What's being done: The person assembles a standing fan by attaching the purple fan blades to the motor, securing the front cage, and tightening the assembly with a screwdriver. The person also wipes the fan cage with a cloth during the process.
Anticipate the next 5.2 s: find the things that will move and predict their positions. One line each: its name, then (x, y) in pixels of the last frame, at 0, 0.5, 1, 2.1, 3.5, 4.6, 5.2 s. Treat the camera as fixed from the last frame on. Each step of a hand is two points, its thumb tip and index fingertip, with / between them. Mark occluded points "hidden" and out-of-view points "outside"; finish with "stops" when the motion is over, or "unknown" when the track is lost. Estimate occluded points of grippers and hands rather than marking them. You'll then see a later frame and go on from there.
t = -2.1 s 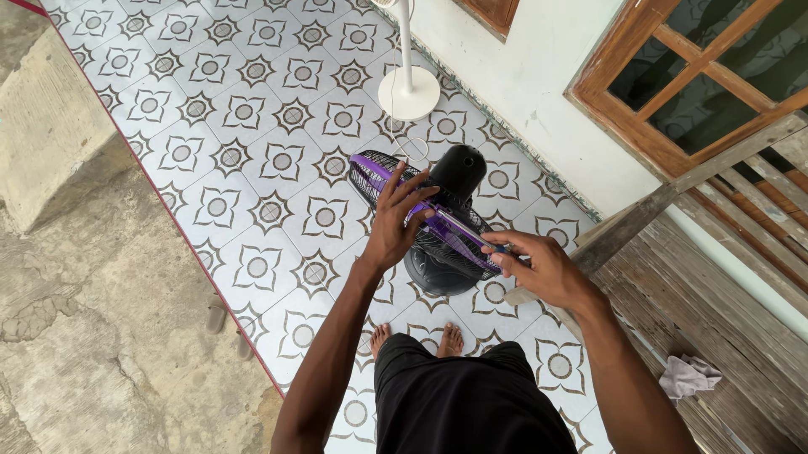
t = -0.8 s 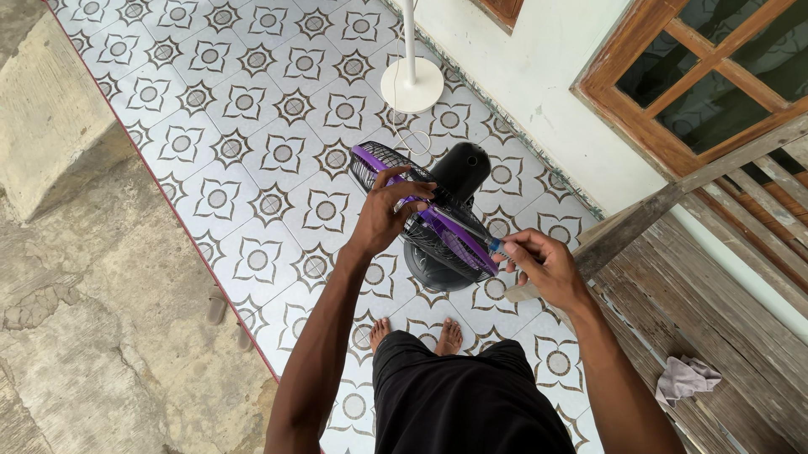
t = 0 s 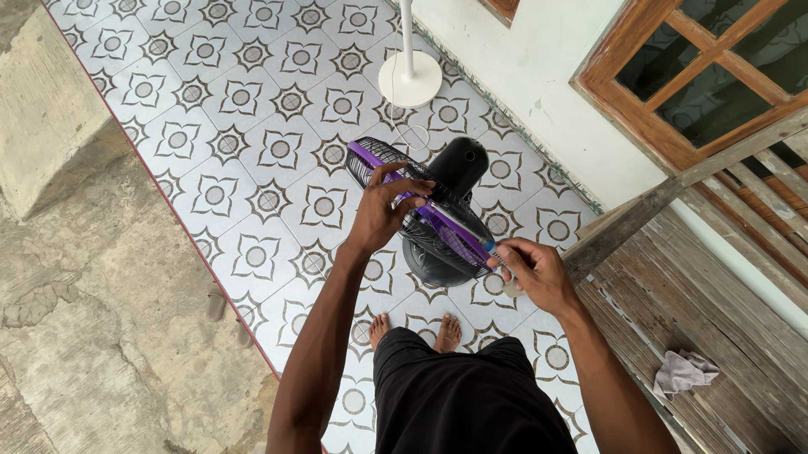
black and purple standing fan: (429, 214) (429, 216) (431, 214) (414, 216) (413, 215) (415, 213) (417, 220)
right hand: (503, 250)/(493, 253) (495, 262)/(500, 255) (498, 261)/(502, 253) (511, 259)/(502, 267) (504, 267)/(511, 260) (510, 254)/(516, 254) (524, 246)/(513, 255)

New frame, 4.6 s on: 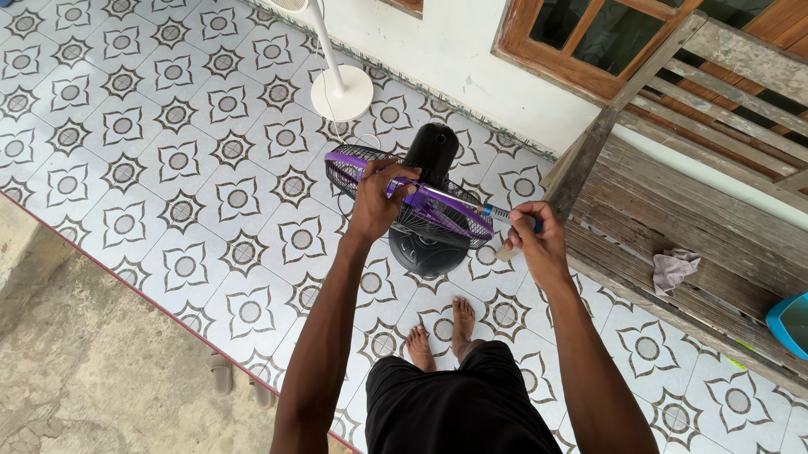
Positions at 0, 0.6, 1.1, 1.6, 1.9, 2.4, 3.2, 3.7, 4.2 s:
right hand: (514, 213)/(518, 212) (521, 203)/(512, 216) (503, 230)/(509, 218) (515, 220)/(513, 210) (511, 224)/(516, 214) (509, 215)/(505, 216) (512, 216)/(512, 217) (504, 218)/(500, 217) (505, 216)/(502, 215)

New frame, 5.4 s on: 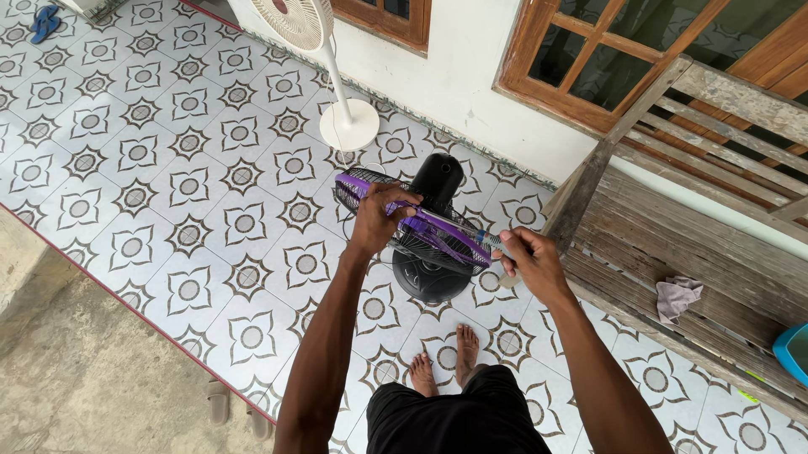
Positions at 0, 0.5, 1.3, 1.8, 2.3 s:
screwdriver with blue and gray handle: (476, 235) (475, 235) (470, 237) (465, 241) (461, 249)
right hand: (503, 234)/(499, 245) (497, 253)/(498, 246) (489, 250)/(498, 243) (489, 237)/(490, 264) (473, 259)/(478, 266)

